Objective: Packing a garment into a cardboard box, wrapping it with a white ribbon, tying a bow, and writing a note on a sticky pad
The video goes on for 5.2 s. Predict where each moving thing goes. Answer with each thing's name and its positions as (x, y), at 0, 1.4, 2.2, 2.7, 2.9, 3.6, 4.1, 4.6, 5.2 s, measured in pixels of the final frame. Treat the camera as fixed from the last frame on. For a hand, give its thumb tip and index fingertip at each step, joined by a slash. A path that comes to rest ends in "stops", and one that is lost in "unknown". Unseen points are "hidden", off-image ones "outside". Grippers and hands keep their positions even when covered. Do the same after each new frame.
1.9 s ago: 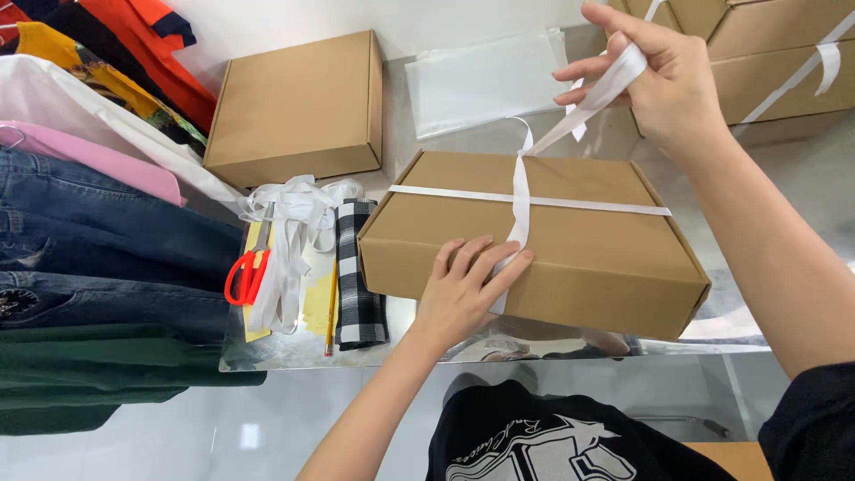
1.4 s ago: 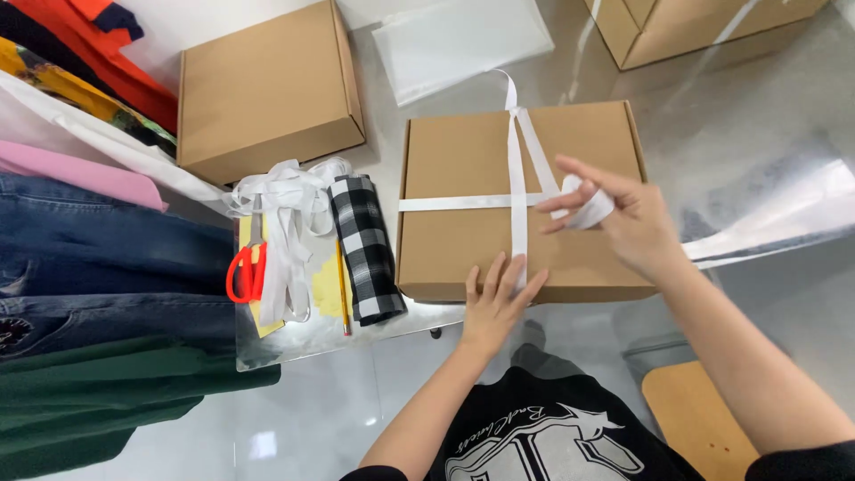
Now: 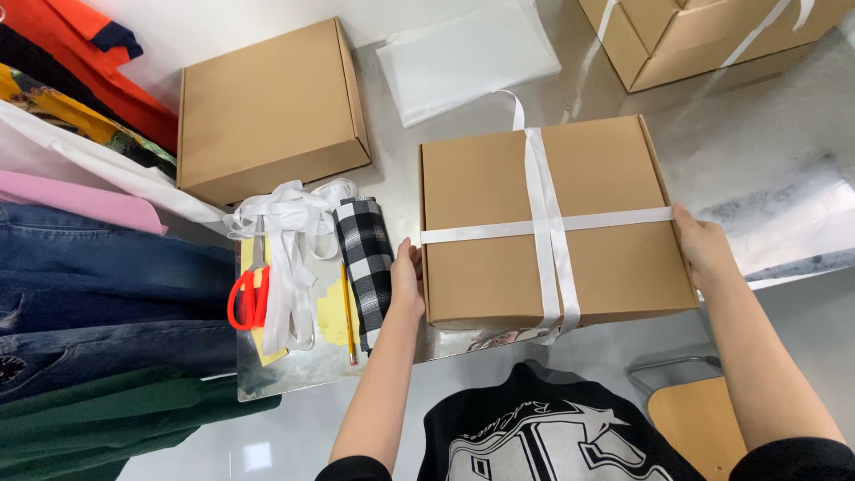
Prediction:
white ribbon: (548, 224) (548, 224) (552, 227) (555, 225) (553, 226) (554, 228) (556, 228) (570, 218) (572, 223)
left hand: (411, 239)/(424, 246) (474, 216)/(442, 196) (544, 229)/(517, 205) (551, 217)/(529, 198) (550, 217)/(529, 200) (544, 200)/(529, 186) (546, 217)/(537, 189) (600, 219)/(587, 224) (620, 174)/(594, 206)
right hand: (673, 205)/(662, 231) (626, 165)/(627, 137) (553, 132)/(538, 120) (554, 126)/(542, 118) (557, 131)/(545, 121) (556, 121)/(553, 118) (556, 114)/(554, 116) (588, 156)/(579, 138) (591, 276)/(579, 273)

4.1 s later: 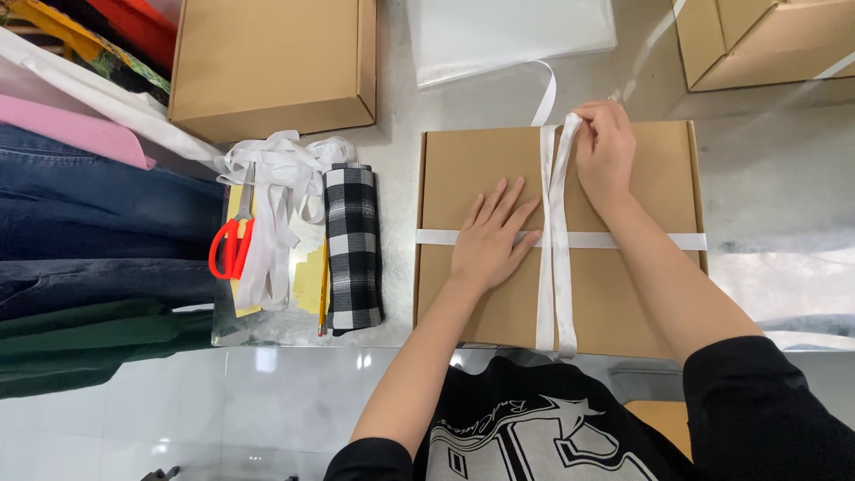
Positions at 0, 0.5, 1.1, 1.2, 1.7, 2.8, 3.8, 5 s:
white ribbon: (554, 238) (567, 244) (557, 275) (563, 266) (556, 230) (558, 233) (542, 287) (525, 274)
left hand: (539, 233)/(537, 199) (590, 261)/(578, 256) (608, 239)/(576, 257) (622, 195)/(594, 211) (546, 198)/(544, 191) (560, 268)/(555, 263) (503, 379)/(517, 365) (499, 320)/(513, 322)
right hand: (579, 116)/(575, 118) (592, 188)/(590, 159) (558, 327)/(549, 317) (580, 304)/(575, 306) (619, 137)/(616, 139) (597, 222)/(599, 171) outside/(542, 479) (506, 340)/(511, 333)

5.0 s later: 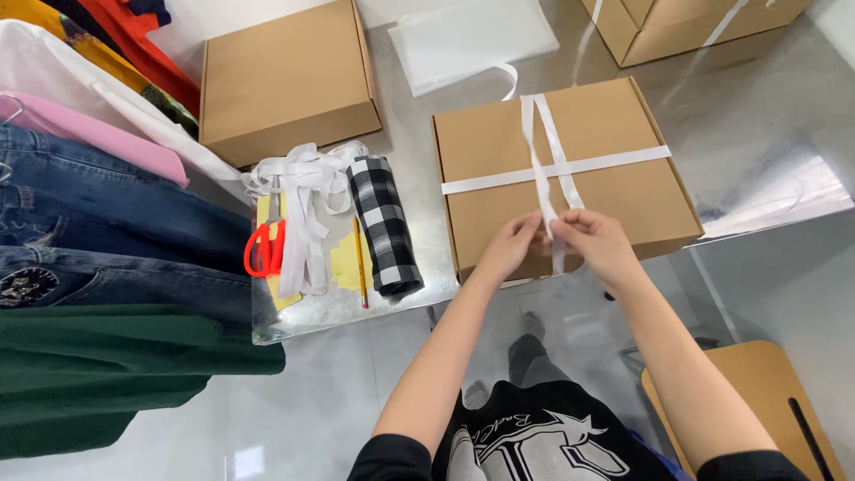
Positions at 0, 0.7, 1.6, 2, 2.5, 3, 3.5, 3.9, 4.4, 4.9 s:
white ribbon: (552, 170) (543, 181) (568, 190) (567, 186) (570, 174) (568, 169) (560, 163) stops
left hand: (540, 212)/(548, 222) (566, 332)/(561, 334) (551, 257)/(552, 254) (531, 248)/(536, 241) (556, 224)/(547, 199) (550, 206)/(546, 188) (534, 166)/(521, 147) (541, 150)/(530, 130) (544, 99)/(535, 100) (538, 90)/(534, 102)
right hand: (549, 225)/(551, 223) (533, 224)/(528, 212) (569, 289)/(563, 293) (579, 257)/(571, 256) (585, 248)/(575, 245) (573, 241)/(563, 239) (560, 204)/(548, 209) (556, 172)/(548, 179) (546, 142)/(550, 135) (548, 37)/(545, 20)

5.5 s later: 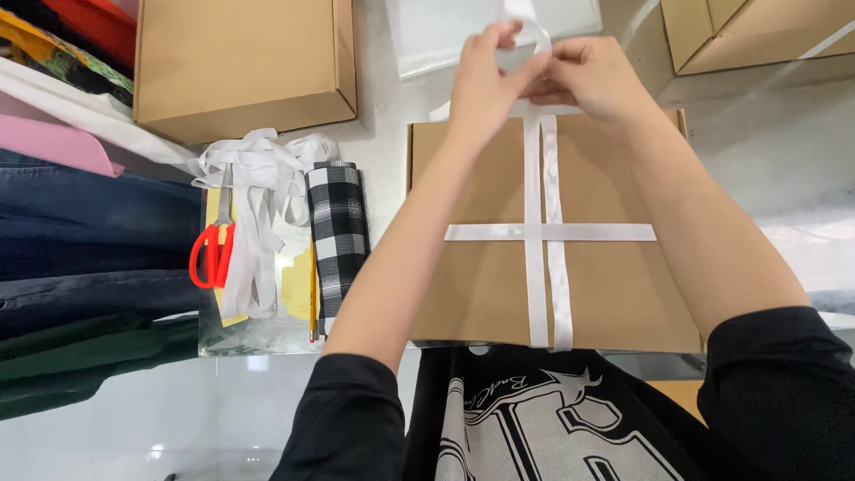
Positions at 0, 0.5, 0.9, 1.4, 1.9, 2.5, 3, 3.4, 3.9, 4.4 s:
white ribbon: (544, 230) (546, 233) (542, 244) (537, 253) (544, 255) (536, 323) (525, 330) (516, 317) (510, 307) (514, 289)
left hand: (542, 59)/(518, 33) (567, 281)/(558, 240) (519, 293)/(517, 271) (520, 352)/(524, 306) (506, 347)/(517, 308) (508, 381)/(524, 329) (505, 384)/(520, 326) (506, 367)/(520, 301) (501, 367)/(517, 298) (533, 298)/(519, 294)
right hand: (531, 60)/(527, 73) (590, 101)/(580, 92) (545, 290)/(568, 275) (542, 298)/(565, 288) (559, 290)/(571, 289) (546, 364)/(540, 381) (531, 386)/(522, 402) (526, 406)/(513, 417) (509, 409)/(496, 420) (493, 414)/(482, 416)

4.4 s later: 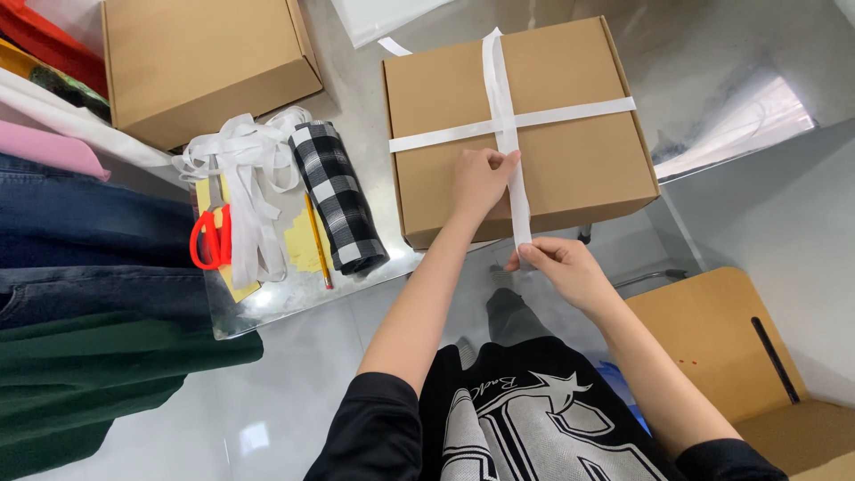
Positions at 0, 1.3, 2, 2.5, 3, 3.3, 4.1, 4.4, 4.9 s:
white ribbon: (505, 124) (504, 116) (506, 136) (502, 136) (501, 121) (514, 93) (521, 83) (528, 82) (525, 71)
left hand: (522, 153)/(510, 166) (496, 154)/(497, 112) (477, 158)/(500, 133) (476, 158)/(499, 136) (475, 136)/(473, 137) (479, 111)/(473, 129) (477, 34)/(483, 61) (504, 42)/(508, 54) (522, 73)/(529, 61)
right hand: (517, 245)/(508, 258) (537, 11)/(528, 30) (696, 117)/(748, 97) (550, 123)/(554, 119) (576, 135)/(581, 139) (585, 77)/(603, 85) (560, 53)/(559, 72) (549, 44)/(550, 55) (521, 73)/(505, 74)

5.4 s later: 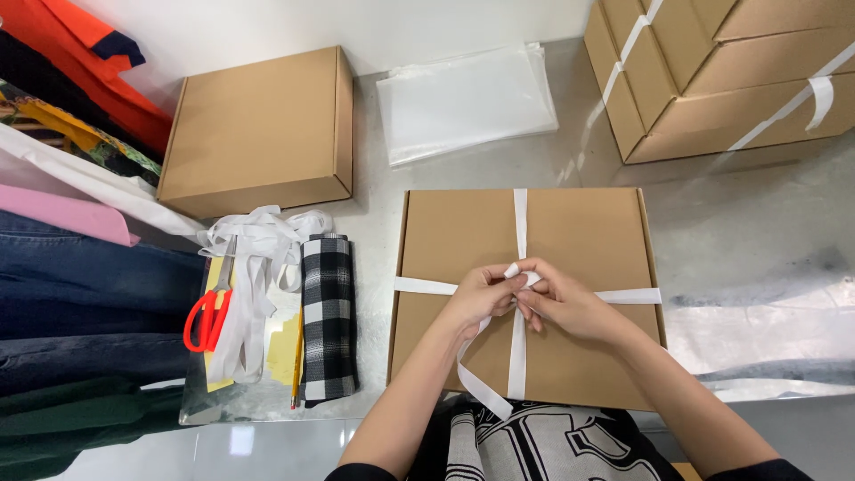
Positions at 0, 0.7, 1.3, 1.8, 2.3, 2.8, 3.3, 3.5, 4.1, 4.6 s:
left hand: (526, 280)/(533, 266) (512, 268)/(524, 255) (538, 277)/(541, 280) (515, 266)/(536, 276) (520, 306)/(532, 299) (519, 309)/(534, 298) (525, 304)/(534, 299) (526, 301)/(534, 299) (527, 300)/(539, 296) (469, 266)/(471, 291)
right hand: (523, 295)/(509, 273) (548, 280)/(544, 263) (536, 275)/(546, 274) (541, 279)/(550, 272) (549, 273)/(550, 261) (546, 292)/(535, 274) (544, 291)/(534, 279) (543, 289)/(533, 278) (547, 284)/(540, 280) (616, 275)/(612, 276)

